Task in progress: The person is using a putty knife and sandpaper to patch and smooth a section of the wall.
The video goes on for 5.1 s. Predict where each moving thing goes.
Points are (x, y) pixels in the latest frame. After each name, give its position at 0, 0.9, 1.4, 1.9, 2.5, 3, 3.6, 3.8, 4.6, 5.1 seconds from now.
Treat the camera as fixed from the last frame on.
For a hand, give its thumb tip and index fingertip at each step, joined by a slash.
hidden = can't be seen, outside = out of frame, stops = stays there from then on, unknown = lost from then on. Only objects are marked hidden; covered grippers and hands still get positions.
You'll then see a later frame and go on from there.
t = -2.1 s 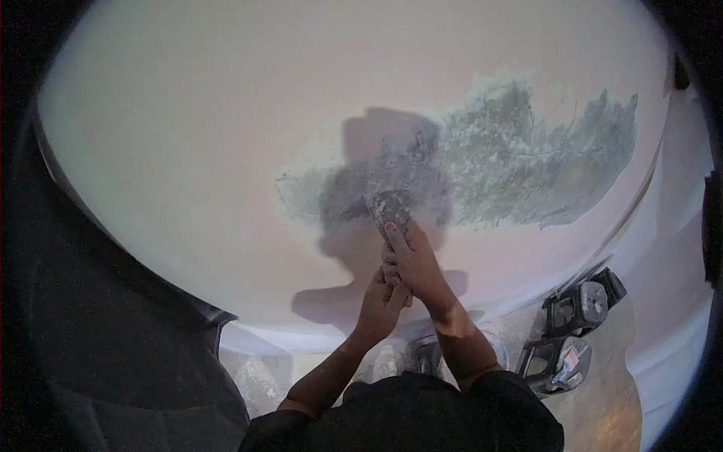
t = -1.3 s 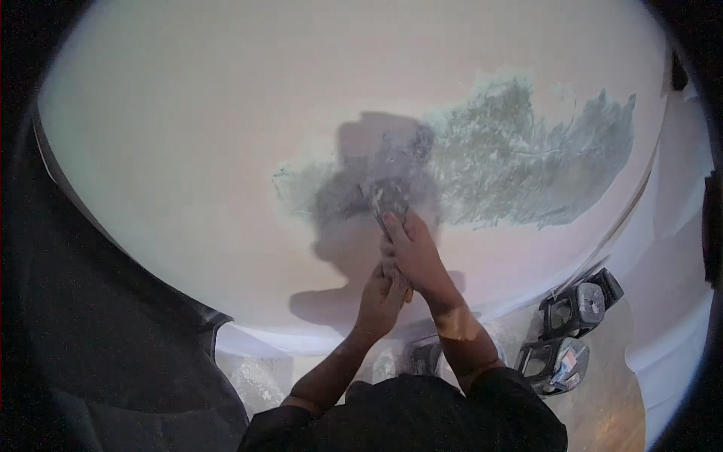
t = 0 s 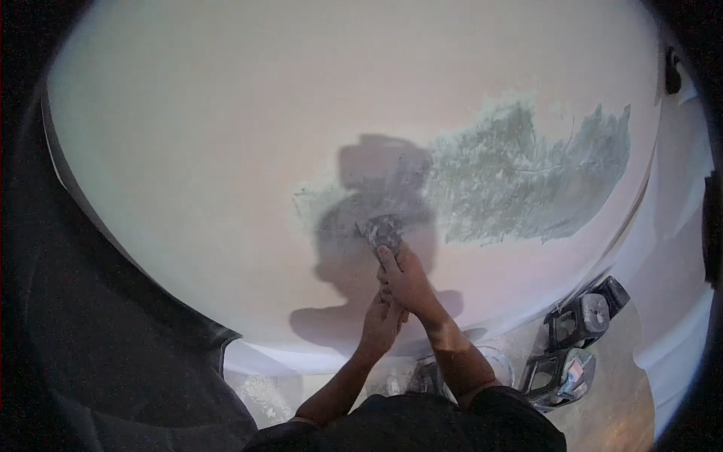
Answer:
putty knife with orange handle: (385, 241) (362, 235) (447, 236) (486, 219) (488, 204) (492, 202) (491, 179) (496, 167) (512, 146) (514, 144)
left hand: (401, 297)/(404, 305) (374, 305)/(378, 301) (447, 302)/(449, 306) (494, 268)/(495, 285) (496, 252)/(498, 268) (500, 254)/(498, 271) (498, 238)/(494, 263) (501, 226)/(498, 259) (524, 204)/(520, 238) (528, 202)/(526, 239)
right hand: (381, 248)/(382, 254) (352, 239)/(356, 249) (442, 239)/(440, 247) (483, 224)/(477, 233) (482, 208)/(486, 219) (486, 207)/(488, 217) (484, 183)/(483, 194) (491, 171)/(491, 183) (507, 148)/(507, 162) (507, 146)/(505, 162)

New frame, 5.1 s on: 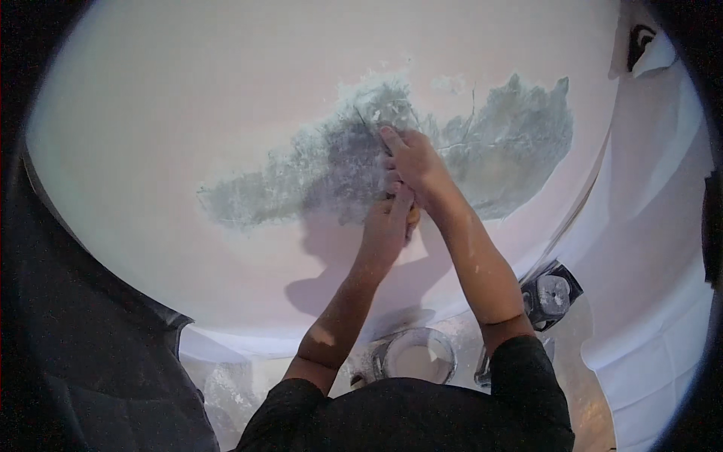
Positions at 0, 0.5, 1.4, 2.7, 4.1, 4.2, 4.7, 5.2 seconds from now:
left hand: (403, 183)/(405, 221) (401, 183)/(404, 217) (394, 184)/(398, 219) (387, 184)/(391, 220) (390, 182)/(391, 214) (393, 187)/(394, 217) (401, 185)/(399, 228) (397, 180)/(400, 221)

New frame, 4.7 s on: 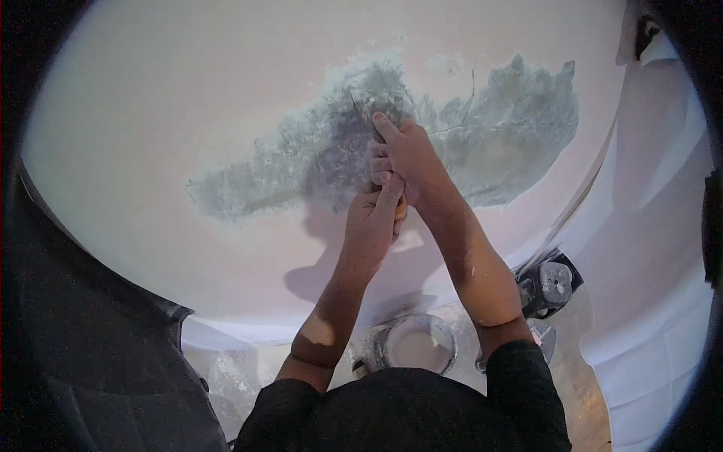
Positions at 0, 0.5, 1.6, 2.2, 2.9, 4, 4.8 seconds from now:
putty knife with orange handle: (384, 114) (384, 113) (446, 249) (497, 295) (538, 254) (538, 142) (541, 131)
left hand: (394, 172)/(393, 218) (390, 168)/(394, 211) (446, 303)/(440, 300) (503, 334)/(500, 342) (539, 291)/(536, 303) (537, 166)/(544, 191) (544, 156)/(549, 184)
right hand: (376, 115)/(383, 130) (374, 112)/(380, 130) (438, 258)/(439, 255) (509, 331)/(502, 318) (544, 270)/(538, 269) (540, 143)/(538, 146) (535, 131)/(533, 133)

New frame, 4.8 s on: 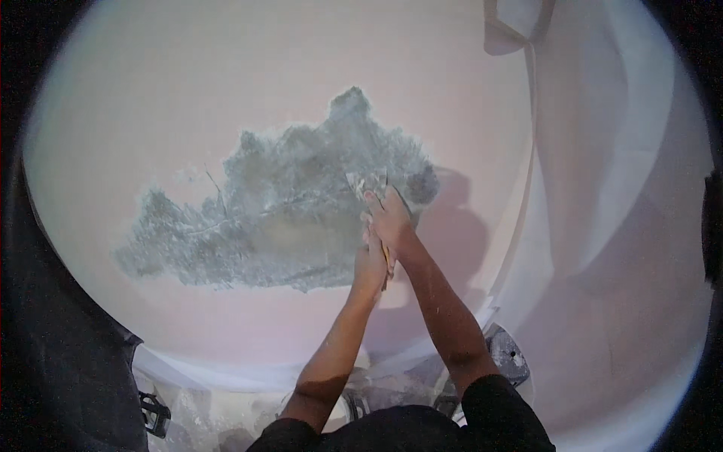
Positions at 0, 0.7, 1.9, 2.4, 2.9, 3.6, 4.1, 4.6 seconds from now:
putty knife with orange handle: (372, 195) (335, 186) (291, 223) (293, 220) (295, 219) (296, 226) (234, 300) (201, 300)
folded dark sandpaper: (385, 280) (361, 276) (302, 309) (303, 306) (304, 305) (261, 322) (231, 333) (207, 350)
left hand: (370, 228)/(388, 261) (331, 219)/(350, 215) (282, 259)/(304, 284) (284, 249)/(302, 285) (286, 248)/(307, 282) (291, 258)/(311, 288) (237, 327)/(250, 359) (196, 319)/(217, 342)
right hand: (366, 197)/(370, 200) (325, 185)/(336, 186) (281, 225)/(290, 234) (286, 215)/(294, 224) (285, 219)/(296, 221) (296, 220)/(303, 226) (224, 270)/(239, 275) (251, 212)/(208, 229)

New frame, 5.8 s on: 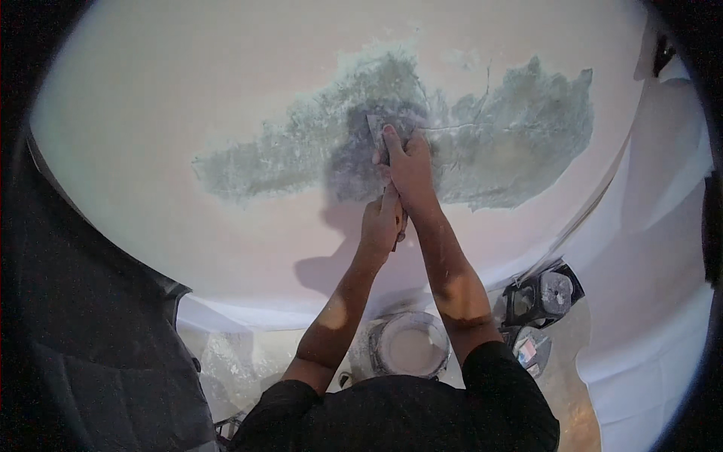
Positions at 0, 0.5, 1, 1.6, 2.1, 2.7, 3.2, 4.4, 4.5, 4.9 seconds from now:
putty knife with orange handle: (389, 140) (395, 136) (416, 143) (419, 150) (417, 143) (416, 146) (416, 133) (414, 141) (416, 139) (436, 190)
folded dark sandpaper: (396, 237) (405, 237) (420, 239) (420, 244) (419, 240) (421, 242) (422, 235) (420, 241) (422, 239) (427, 264)
left hand: (386, 181)/(395, 221) (389, 176)/(405, 216) (409, 179)/(418, 222) (409, 182)/(420, 224) (409, 182)/(424, 219) (408, 180)/(423, 216) (412, 171)/(425, 212) (411, 176)/(424, 215) (412, 179)/(425, 215) (428, 216)/(430, 249)
right hand: (386, 127)/(389, 139) (392, 129)/(392, 146) (408, 134)/(411, 152) (405, 137)/(408, 155) (409, 134)/(409, 153) (406, 136)/(407, 153) (407, 128)/(407, 144) (405, 129)/(409, 147) (407, 130)/(405, 150) (449, 152)/(440, 161)

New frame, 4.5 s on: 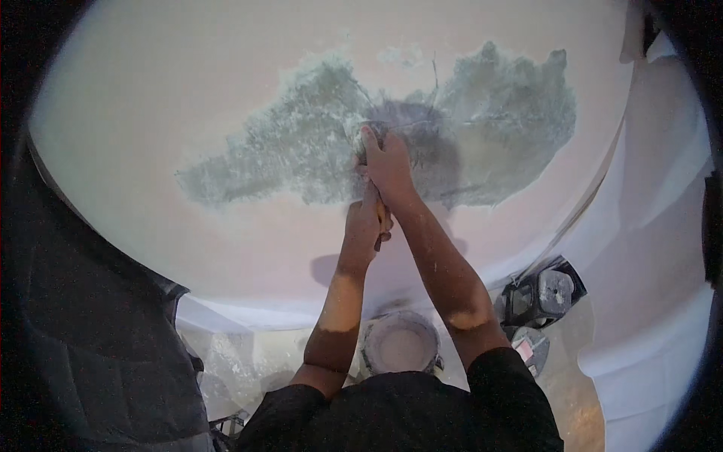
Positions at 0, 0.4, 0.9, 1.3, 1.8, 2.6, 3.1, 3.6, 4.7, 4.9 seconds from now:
putty knife with orange handle: (372, 142) (387, 191) (385, 243) (444, 262) (529, 242) (540, 205) (550, 166) (549, 164) (554, 119) (552, 109)
folded dark sandpaper: (378, 240) (380, 264) (376, 285) (429, 289) (446, 277) (459, 269) (505, 230) (502, 231) (494, 228) (492, 228)
left hand: (366, 181)/(381, 216) (379, 217)/(385, 250) (372, 266)/(376, 293) (428, 286)/(431, 306) (455, 280)/(455, 286) (467, 269)/(469, 274) (513, 231)/(513, 235) (510, 230)/(511, 236) (500, 227)/(503, 232) (498, 227)/(501, 233)
right hand: (365, 134)/(367, 153) (397, 152)/(393, 162) (427, 245)/(423, 234) (441, 286)/(433, 276) (524, 261)/(526, 256) (541, 230)/(544, 214) (554, 193)/(553, 182) (553, 188)/(553, 175) (560, 141)/(561, 131) (556, 132)/(556, 124)

